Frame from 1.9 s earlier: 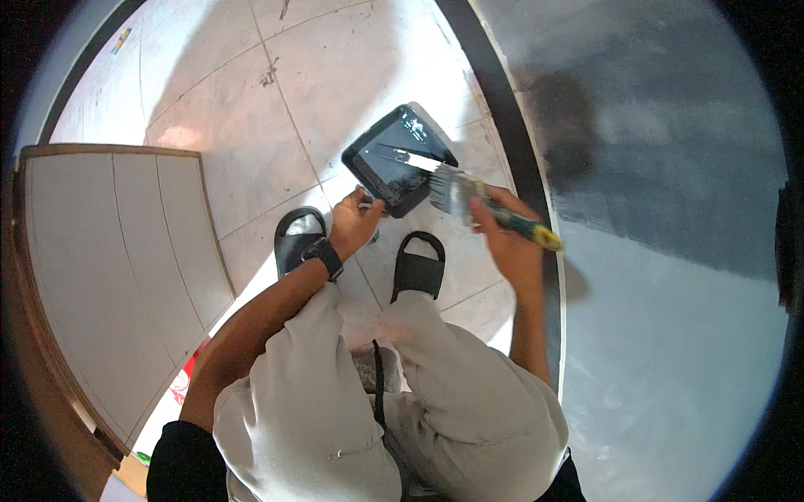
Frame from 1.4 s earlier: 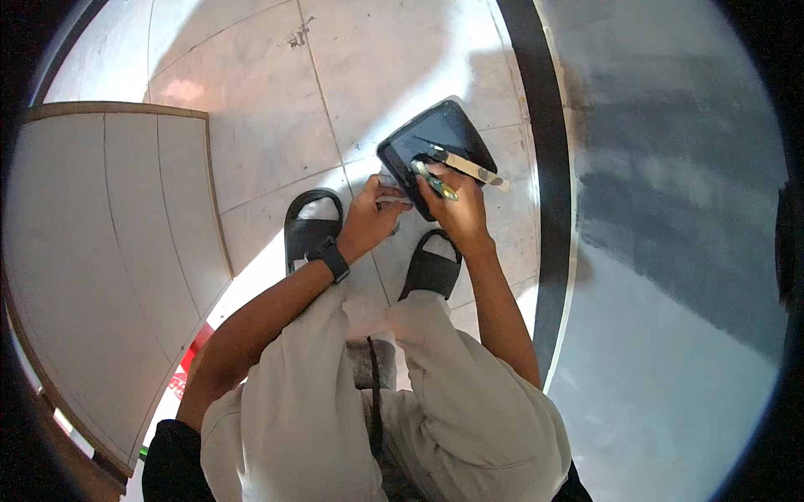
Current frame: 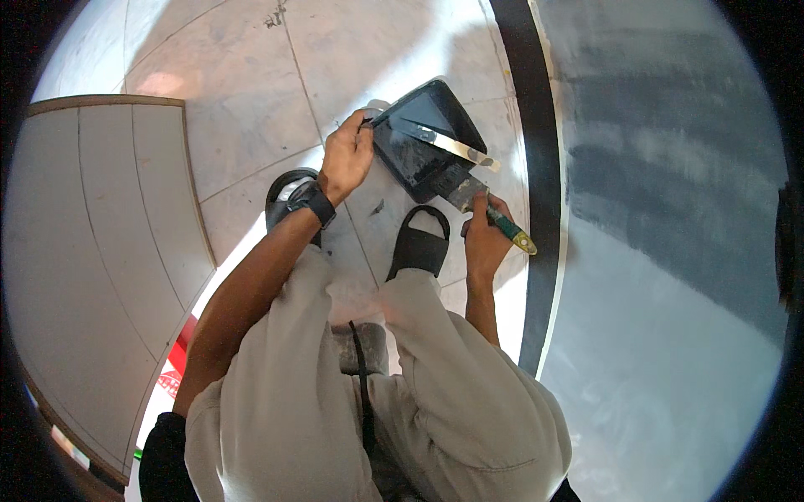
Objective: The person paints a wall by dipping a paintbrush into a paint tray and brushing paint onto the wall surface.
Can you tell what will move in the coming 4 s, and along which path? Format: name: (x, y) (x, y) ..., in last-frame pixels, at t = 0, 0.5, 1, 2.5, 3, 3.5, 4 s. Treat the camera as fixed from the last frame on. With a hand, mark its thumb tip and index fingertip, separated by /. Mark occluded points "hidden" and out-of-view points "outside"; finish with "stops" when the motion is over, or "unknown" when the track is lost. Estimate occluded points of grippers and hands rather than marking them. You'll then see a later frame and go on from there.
wide paintbrush with green and yellow handle: (484, 210) (491, 217) (474, 206) (615, 344) hidden (713, 349) (753, 364)
left hand: (366, 127)/(370, 118) (366, 129)/(368, 121) (368, 123)/(371, 121) (365, 76)/(363, 46) (508, 440)/(546, 407) (466, 341)/(474, 311) (459, 338)/(461, 307)
right hand: (478, 194)/(477, 198) (488, 204)/(486, 209) (473, 207)/(469, 181) (619, 350)/(625, 324) unknown

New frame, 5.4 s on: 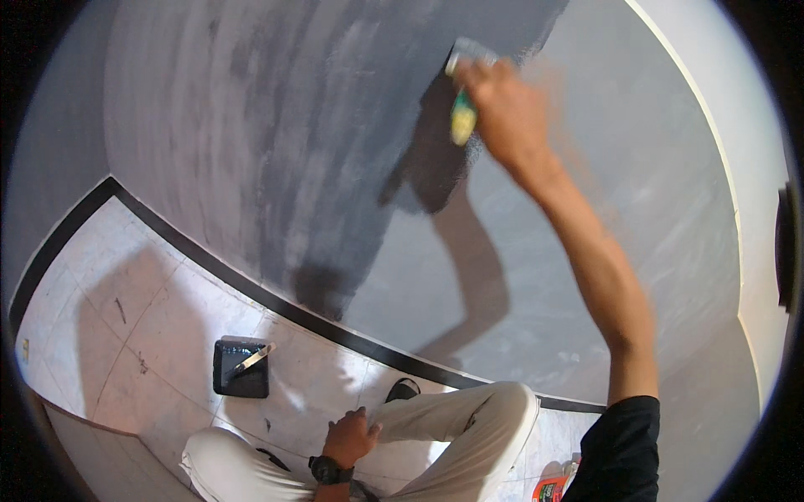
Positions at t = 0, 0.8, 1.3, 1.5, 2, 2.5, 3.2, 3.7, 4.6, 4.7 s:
wide paintbrush with green and yellow handle: (466, 88) (468, 129) (452, 140) (517, 28) (423, 184) (514, 14) (427, 164) (380, 303) (359, 315) (359, 309)
left hand: (379, 427)/(360, 416) (378, 427)/(360, 419) (375, 428)/(355, 414) (376, 427)/(356, 415) (379, 422)/(359, 415) (370, 420)/(355, 407) (379, 427)/(361, 417) (330, 440)/(307, 412) (246, 500)/(222, 464) (244, 499)/(221, 464)
right hand: (472, 96)/(464, 83) (472, 134)/(462, 115) (450, 149)/(451, 139) (516, 40)/(507, 20) (422, 195)/(431, 186) (521, 20)/(507, 4) (435, 181)/(423, 162) (385, 302)/(377, 287) (369, 314)/(364, 307) (370, 311)/(363, 304)

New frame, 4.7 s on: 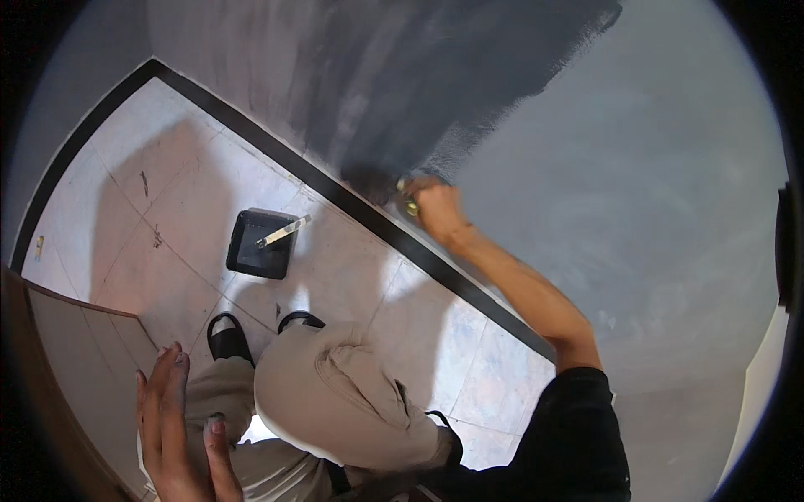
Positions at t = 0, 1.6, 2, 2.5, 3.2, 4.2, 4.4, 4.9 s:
wide paintbrush with green and yellow handle: (407, 195) (391, 234) (327, 250) (266, 255) (300, 242) (308, 253) (314, 273) (371, 260)
left hand: (205, 417)/(183, 365) (178, 396)/(156, 349) (157, 309)/(171, 300) (234, 292)/(244, 287) (241, 280)/(247, 282) (241, 278)/(245, 279) (241, 280)/(245, 281) (239, 291)/(246, 297)
right hand: (419, 200)/(414, 190) (391, 225)/(386, 228) (320, 249)/(320, 245) (262, 258)/(265, 253) (289, 243)/(294, 242) (309, 249)/(300, 237) (322, 276)/(299, 273) (365, 267)/(365, 255)

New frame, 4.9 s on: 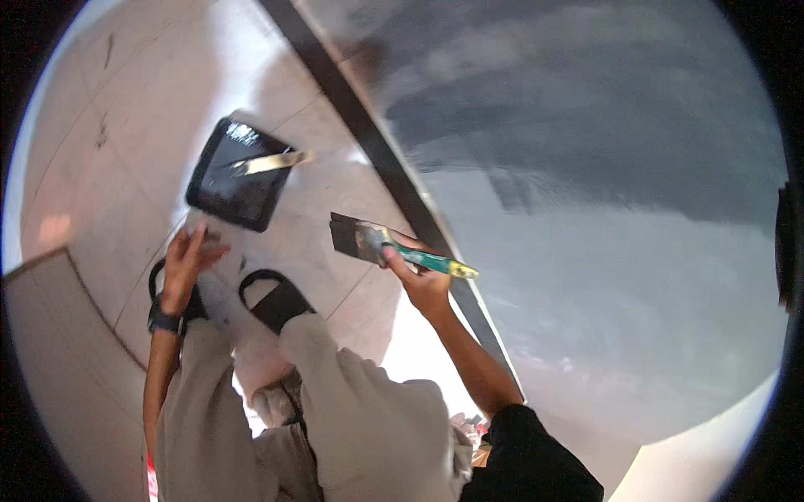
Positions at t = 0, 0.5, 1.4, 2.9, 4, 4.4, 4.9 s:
wide paintbrush with green and yellow handle: (397, 250) (633, 281) (645, 229) (500, 216) (650, 265) (523, 247) (541, 251)
left hand: (200, 227)/(208, 232) (197, 253)/(211, 248) (202, 249)/(212, 244) (194, 242)/(207, 236) stops
right hand: (387, 256)/(390, 239) (628, 269)/(655, 255) (636, 229)/(654, 208) (502, 222)/(506, 197) (647, 252)/(677, 247) (526, 240)/(543, 223) (543, 239)/(566, 229)

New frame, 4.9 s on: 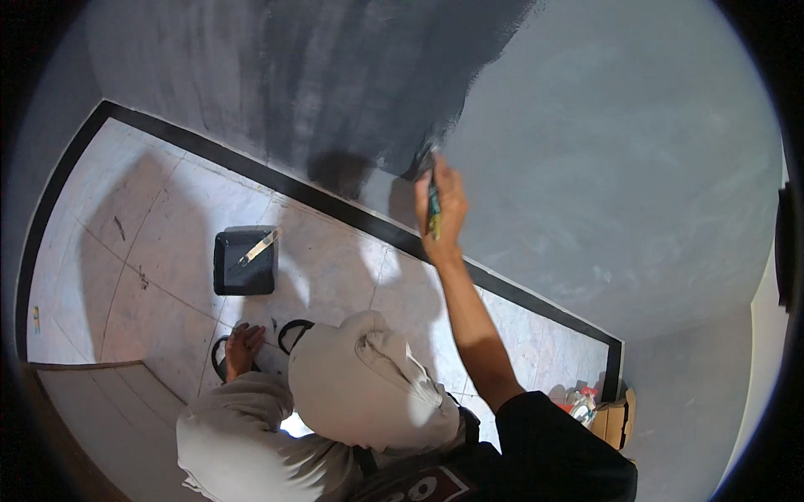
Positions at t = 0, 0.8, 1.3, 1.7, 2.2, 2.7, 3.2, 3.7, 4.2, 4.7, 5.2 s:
wide paintbrush with green and yellow handle: (432, 186) (381, 202) (413, 164) (379, 207) (372, 208) (268, 219) (292, 242) (262, 273) (308, 250) (315, 249) (322, 234)
left hand: (238, 329)/(247, 325) (236, 330)/(246, 324) (239, 328)/(247, 325) (239, 325)/(249, 321) (230, 321)/(238, 320) (208, 302)/(244, 314) (211, 289)/(250, 292) (217, 282)/(253, 288) (227, 290)/(235, 293) (228, 285)/(229, 286) (221, 285)/(231, 287)
right hand: (426, 177)/(436, 158) (377, 196)/(384, 177) (406, 162)/(416, 139) (371, 200)/(382, 184) (366, 191)/(369, 176) (261, 217)/(264, 206) (288, 249)/(285, 238) (266, 278)/(256, 262) (302, 243)/(305, 243) (310, 244)/(314, 243) (317, 233)/(325, 228)

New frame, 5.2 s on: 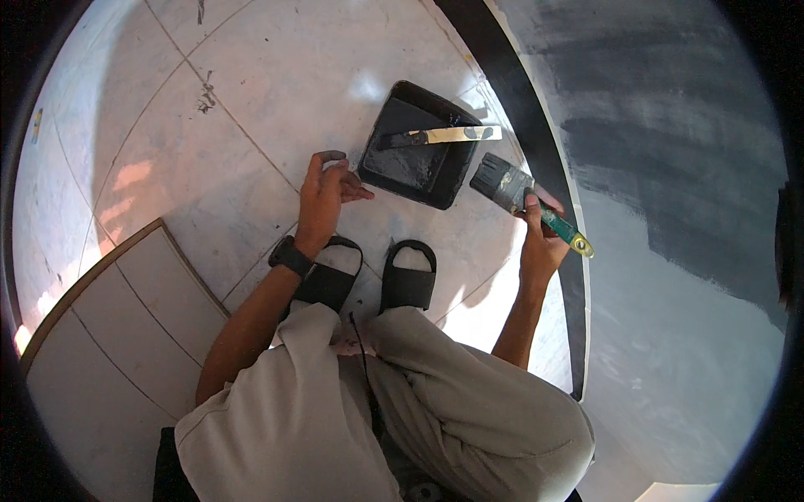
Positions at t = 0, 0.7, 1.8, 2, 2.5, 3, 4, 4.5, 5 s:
wide paintbrush with green and yellow handle: (529, 201) (427, 256) (499, 216) (499, 213) (490, 212) (506, 231) (603, 244) (569, 229) (558, 226)
left hand: (341, 161)/(350, 164) (347, 176)/(374, 168) (475, 245)/(481, 224) (477, 222)/(481, 211) (465, 202)/(471, 201) (440, 229)/(452, 220) (356, 302)/(364, 300) (364, 296)/(373, 296) (369, 299)/(379, 299)
right hand: (528, 199)/(533, 192) (426, 270)/(419, 242) (518, 249)/(505, 231) (510, 253)/(502, 231) (500, 273)/(492, 235) (511, 238)/(491, 234) (615, 239)/(595, 238) (585, 224)/(566, 228) (570, 225)/(551, 226)

